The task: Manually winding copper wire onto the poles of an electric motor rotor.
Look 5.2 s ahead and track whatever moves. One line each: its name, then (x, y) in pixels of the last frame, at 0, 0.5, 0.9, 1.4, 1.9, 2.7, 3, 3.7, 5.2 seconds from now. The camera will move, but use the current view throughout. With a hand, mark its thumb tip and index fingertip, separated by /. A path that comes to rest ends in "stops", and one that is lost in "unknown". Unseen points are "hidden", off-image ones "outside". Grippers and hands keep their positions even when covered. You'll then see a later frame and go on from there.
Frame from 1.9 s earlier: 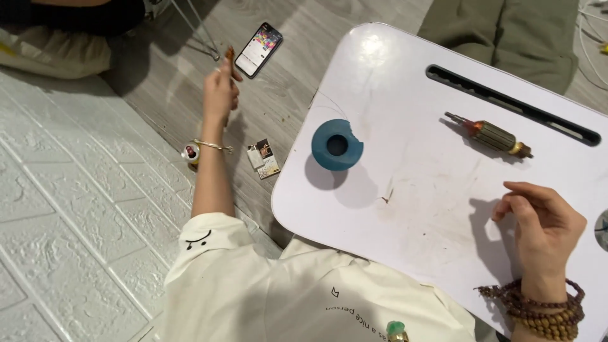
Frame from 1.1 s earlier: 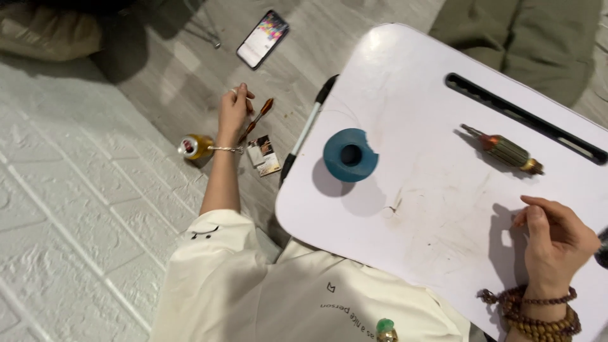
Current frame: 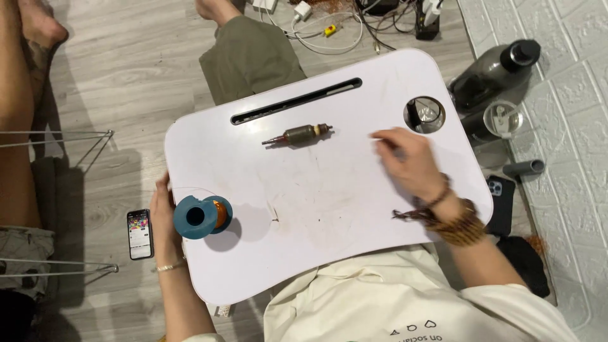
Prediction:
white lap desk: (325, 171) (319, 149) (321, 148) (317, 143) (347, 156) (322, 179) (328, 186) (343, 192) (343, 192)
blue spool of copper wire: (201, 216) (201, 216) (201, 216) (201, 216) (201, 216) (201, 216) (201, 216) (244, 219) (272, 175)
left hand: (153, 183)/(165, 171) (158, 182)/(173, 170) (118, 222)/(138, 208) (119, 256)/(140, 237) (130, 289)/(153, 267) (178, 290)/(195, 271) (193, 272)/(197, 281) (253, 232)/(245, 200) (273, 170)/(255, 147)
right hand: (377, 142)/(371, 136) (452, 185)/(458, 173) (420, 176)/(423, 172) (424, 163)/(425, 166) (471, 137)/(467, 149) (493, 197)/(463, 189) (472, 194)/(460, 179) (513, 180)/(518, 170) (290, 211)/(289, 210)

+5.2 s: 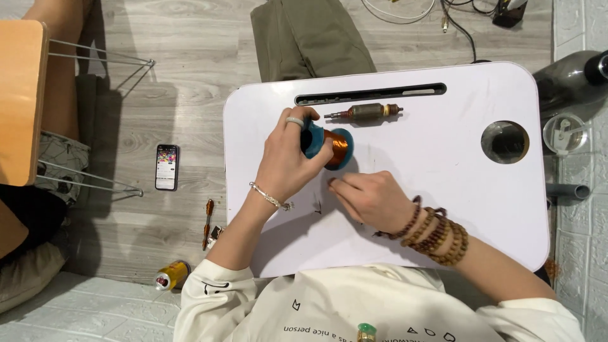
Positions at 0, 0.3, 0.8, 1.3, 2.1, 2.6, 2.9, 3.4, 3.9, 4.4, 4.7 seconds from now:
blue spool of copper wire: (328, 146) (291, 134) (297, 132) (302, 121) (347, 177) (379, 204) (386, 207) (387, 196) stops
electric motor rotor: (367, 113) (367, 113) (367, 113) (367, 113) (367, 113) (367, 113) (367, 113) (373, 108) (349, 110) (354, 118) (360, 125)
left hand: (329, 142)/(315, 116) (317, 127)/(280, 116) (346, 155)/(345, 149) (316, 147)/(327, 115) (358, 197)/(354, 153) (383, 195)/(358, 194) (395, 195)/(391, 178) (377, 124)/(376, 106) (348, 124)/(363, 118) (359, 136)/(369, 129) (362, 146)/(370, 145)
right hand: (336, 186)/(334, 184) (319, 176)/(327, 178) (358, 162)/(354, 168) (378, 147)/(373, 148) (392, 146)/(385, 140) (430, 126)/(418, 116) (437, 124)/(441, 97) (405, 132)/(403, 132) (386, 143)/(381, 144) (389, 145)/(386, 146) (386, 144)/(386, 145)

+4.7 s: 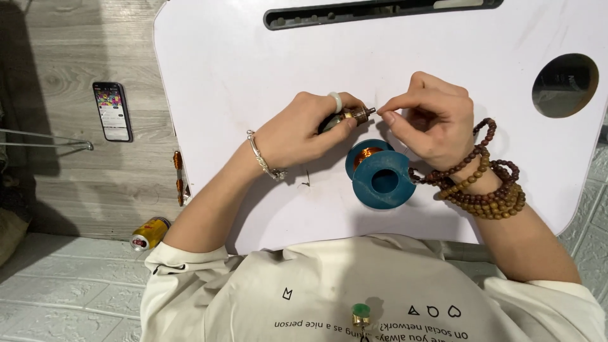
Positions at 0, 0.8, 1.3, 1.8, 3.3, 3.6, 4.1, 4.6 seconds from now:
left hand: (350, 122)/(361, 114) (350, 131)/(354, 116) (350, 128)/(354, 114) (350, 124)/(356, 108) (336, 136)/(359, 98) (337, 130)/(357, 100) (351, 113)/(353, 102) (352, 115)/(354, 102)
right hand: (384, 109)/(384, 111) (371, 123)/(374, 117) (370, 123)/(373, 118) (374, 108)/(376, 106) (384, 105)/(378, 108) stops

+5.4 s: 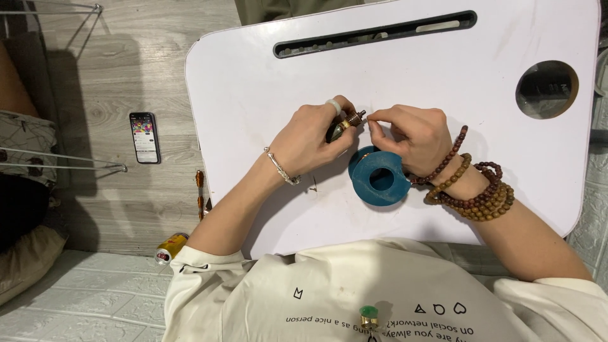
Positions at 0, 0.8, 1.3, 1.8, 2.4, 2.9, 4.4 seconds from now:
left hand: (353, 129)/(352, 113) (351, 130)/(352, 116) (352, 131)/(354, 117) (352, 135)/(354, 120) (353, 138)/(356, 121) (353, 138)/(356, 122) (354, 139)/(353, 131)
right hand: (371, 116)/(370, 118) (372, 119)/(372, 118) (374, 119)/(372, 119) (371, 121)/(371, 123) (370, 122)/(372, 123) (367, 123)/(369, 126) (369, 130)/(369, 130)

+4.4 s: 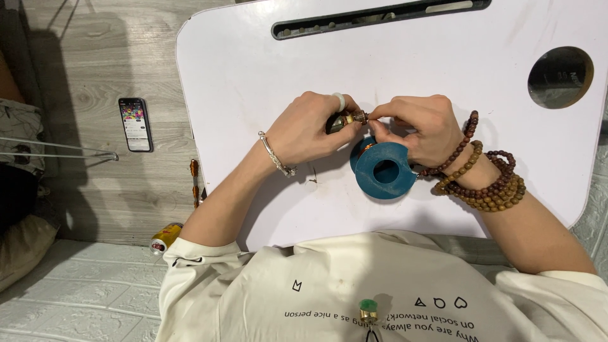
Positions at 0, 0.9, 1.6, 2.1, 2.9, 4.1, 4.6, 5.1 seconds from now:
right hand: (372, 117)/(372, 118) (374, 120)/(374, 115) (376, 118)/(376, 118) (375, 118)/(379, 117) (377, 114)/(380, 116) (379, 119)/(377, 117) (384, 118)/(381, 114) (384, 118)/(384, 116)

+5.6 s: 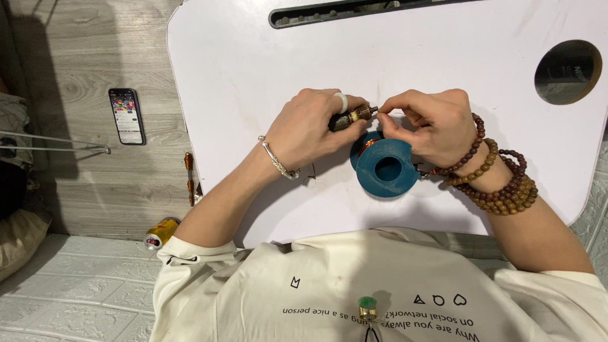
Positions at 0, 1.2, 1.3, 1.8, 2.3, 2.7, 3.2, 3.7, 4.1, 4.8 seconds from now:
electric motor rotor: (346, 119) (348, 121) (348, 121) (346, 121) (348, 122) (347, 120) (342, 115) (342, 111) (341, 115) (334, 123)
left hand: (362, 124)/(362, 106) (362, 126)/(365, 110) (362, 127)/(364, 110) (362, 124)/(364, 111) (365, 123)/(357, 116) (365, 124)/(358, 116) (362, 123)/(358, 115) (359, 116)/(359, 107) (352, 125)/(355, 120) (344, 135)/(349, 129)

